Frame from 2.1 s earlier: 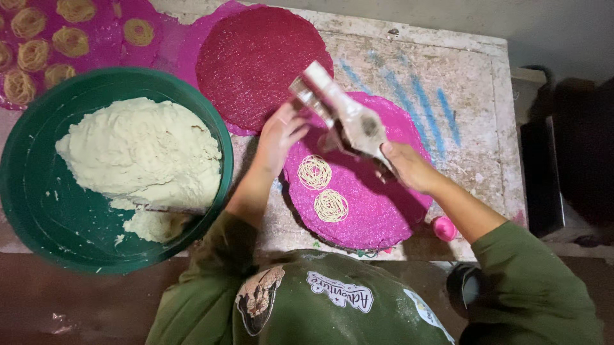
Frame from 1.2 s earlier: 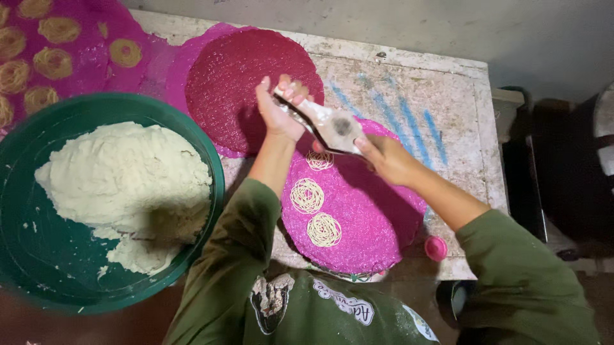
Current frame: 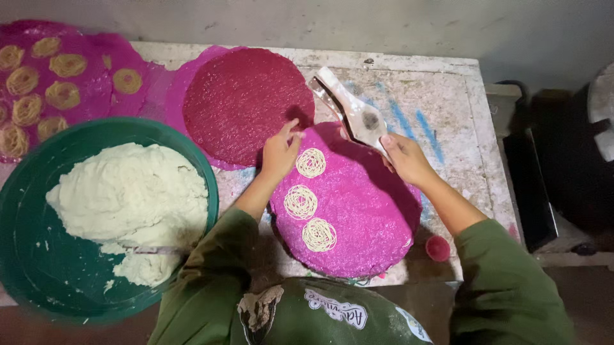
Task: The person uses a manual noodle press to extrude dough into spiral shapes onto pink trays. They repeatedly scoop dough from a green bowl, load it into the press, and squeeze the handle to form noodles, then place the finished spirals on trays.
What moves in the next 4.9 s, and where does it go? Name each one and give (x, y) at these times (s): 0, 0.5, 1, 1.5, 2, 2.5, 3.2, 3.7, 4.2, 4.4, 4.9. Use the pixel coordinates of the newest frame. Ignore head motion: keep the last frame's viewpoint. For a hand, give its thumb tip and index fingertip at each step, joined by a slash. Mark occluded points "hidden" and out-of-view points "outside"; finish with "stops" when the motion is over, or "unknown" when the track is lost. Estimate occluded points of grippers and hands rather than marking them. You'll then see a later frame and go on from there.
manual noodle press: (365, 122) (349, 125) (348, 122) (363, 127) (390, 110) (304, 190) (69, 280) (73, 231) (57, 241) (73, 235) (39, 211)
dough-covered knife: (160, 250) (160, 250) (160, 250) (160, 250) (160, 250) hidden hidden hidden (188, 167) (139, 154) (149, 189)
left hand: (306, 125)/(297, 113) (302, 69)/(305, 86) (301, 68)/(303, 85) (294, 91)/(330, 88) (342, 108)/(346, 109) (303, 221)/(319, 185) outside/(32, 300) (99, 247)/(109, 247) (84, 258)/(88, 255) (94, 256)/(98, 250) (75, 215)/(71, 202)
right hand: (384, 137)/(385, 157) (371, 137)/(373, 144) (370, 133)/(372, 145) (386, 136)/(386, 150) (408, 128)/(402, 147) (341, 233)/(362, 192) (185, 240)/(177, 219) (178, 219)/(180, 208) (190, 173)/(188, 163) (142, 169)/(119, 153) (146, 200)/(118, 190)

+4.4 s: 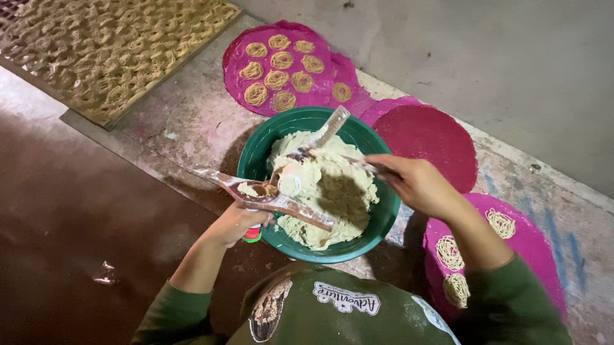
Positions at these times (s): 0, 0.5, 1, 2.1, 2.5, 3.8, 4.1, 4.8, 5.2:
manual noodle press: (264, 192) (257, 163) (290, 184) (289, 165) (289, 165) (295, 182) (302, 185) (329, 188) (355, 202)
dough-covered knife: (363, 164) (328, 188) (372, 191) (322, 164) (329, 162) (331, 228) stops
left hand: (268, 216)/(270, 212) (275, 179)/(275, 168) (300, 195)/(305, 163) (298, 170)/(271, 130) (301, 173)/(272, 132) (309, 181)/(299, 148) (317, 186)/(309, 154) (331, 185)/(327, 158) (362, 210)/(356, 179)
right hand: (378, 179)/(369, 160) (334, 197)/(322, 179) (325, 201)/(323, 192) (335, 185)/(333, 168) (347, 183)/(345, 166) (322, 206)/(308, 171) (314, 186)/(311, 177) (358, 214)/(338, 178) (407, 223)/(407, 211)

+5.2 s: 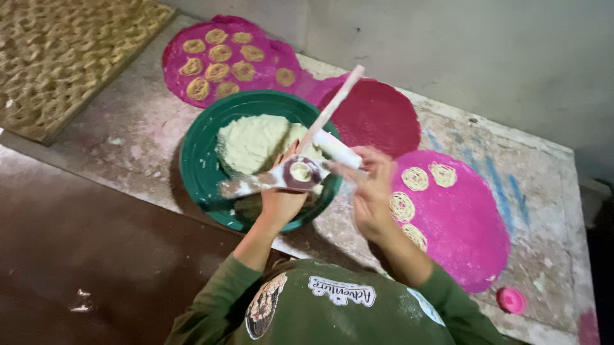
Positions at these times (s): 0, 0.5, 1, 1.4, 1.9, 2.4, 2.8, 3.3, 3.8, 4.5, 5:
manual noodle press: (301, 172) (406, 239) (470, 247) (527, 247) (533, 264) (462, 256) (434, 238) (437, 236) (447, 229) (456, 225) (442, 211)
left hand: (309, 179)/(297, 149) (395, 258)/(395, 225) (440, 269)/(461, 229) (375, 242)/(352, 216) (369, 203)/(374, 181) (394, 176)/(422, 189) (371, 174)/(386, 189) (375, 171)/(390, 186) (401, 195)/(415, 204) (399, 172)/(423, 174) (385, 156)/(398, 173)
right hand: (342, 178)/(335, 164) (500, 239)/(489, 207) (509, 275)/(475, 223) (518, 298)/(495, 264) (537, 310)/(504, 286) (492, 273)/(470, 304) (457, 259)/(457, 285) (461, 255)/(466, 287) (473, 252)/(468, 264) (482, 240)/(470, 267) (465, 223)/(463, 244)

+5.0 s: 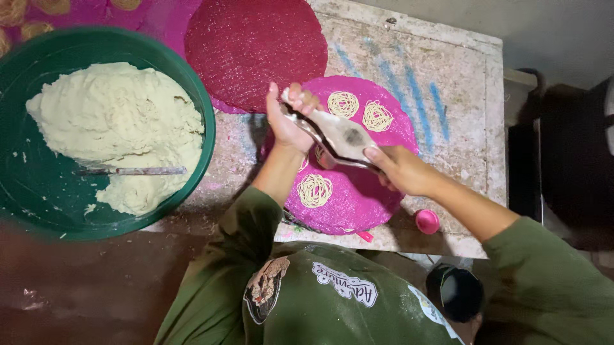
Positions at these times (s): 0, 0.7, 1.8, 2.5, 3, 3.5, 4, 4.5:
manual noodle press: (345, 139) (357, 116) (414, 144) (419, 134) (215, 170) (123, 183) (67, 124) (66, 112)
left hand: (272, 82)/(291, 102) (284, 64)/(305, 80) (315, 142)/(327, 130) (311, 123)/(322, 95) (204, 190)/(210, 157) (63, 224)/(84, 193) (15, 149)/(37, 132) (86, 134)/(99, 131)
right hand: (369, 149)/(374, 169) (382, 131)/(393, 151) (430, 177)/(397, 176) (411, 164)/(400, 180) (248, 183)/(235, 142) (156, 165)/(160, 178) (197, 116)/(204, 108) (99, 87)/(74, 45)

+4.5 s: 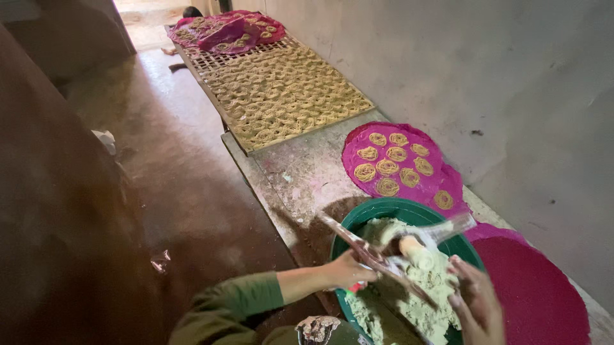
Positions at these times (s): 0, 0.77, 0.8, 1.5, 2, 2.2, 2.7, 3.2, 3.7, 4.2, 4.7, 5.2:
manual noodle press: (376, 257) (373, 259) (373, 259) (371, 257) (368, 253) (368, 252) (369, 254) (370, 255) (370, 259) (367, 262) (367, 265) (369, 270)
small piece of dough: hidden (427, 279) (428, 279) (425, 273) (400, 282) (414, 302) (411, 309) (421, 309) (422, 312) (416, 319) (423, 317) (428, 320)
left hand: (376, 279)/(378, 279) (377, 269)/(377, 238) (377, 269)/(377, 237) (375, 266)/(374, 235) (377, 262)/(372, 231) (376, 262)/(371, 230) (377, 264)/(371, 230) (377, 265)/(374, 234) (377, 266)/(375, 236) (373, 269)/(372, 238) (374, 271)/(373, 239) (375, 279)/(373, 245)
right hand: (446, 292)/(454, 264) (425, 288)/(437, 274) (424, 286)/(434, 273) (426, 280)/(431, 270) (405, 293)/(402, 284) (420, 296)/(422, 294) (411, 309)/(406, 299) (419, 312)/(420, 297) (419, 314)/(418, 305) (409, 319)/(404, 312) (432, 318)/(427, 307) (433, 326)/(428, 312)

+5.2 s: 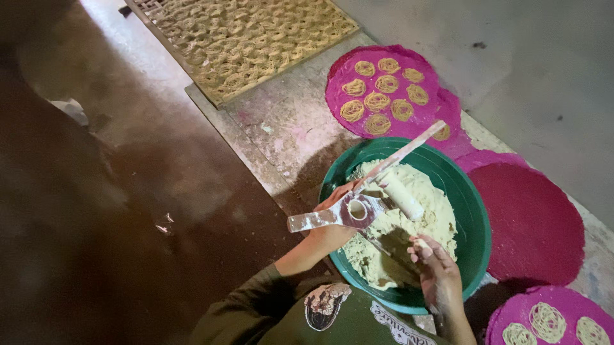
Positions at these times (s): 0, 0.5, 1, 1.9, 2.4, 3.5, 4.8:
manual noodle press: (358, 210) (356, 209) (355, 207) (333, 203) (334, 219) (339, 206) (342, 201)
dough-covered knife: (386, 253) (386, 253) (386, 253) (386, 253) (386, 253) (386, 253) (384, 238)
small piece of dough: (422, 247) (419, 247) (420, 245) (454, 233) hidden hidden hidden
left hand: (364, 217)/(360, 184) (365, 214)/(361, 183) (365, 213)/(357, 181) (353, 209)/(345, 188) (355, 224)/(349, 204) (357, 210)/(351, 191) (356, 205)/(349, 179)
right hand: (427, 252)/(422, 240) (421, 257)/(419, 239) (419, 253)/(422, 235) (452, 257)/(458, 226) (435, 205)/(442, 174) (384, 199)/(394, 171) (409, 255)/(401, 244)

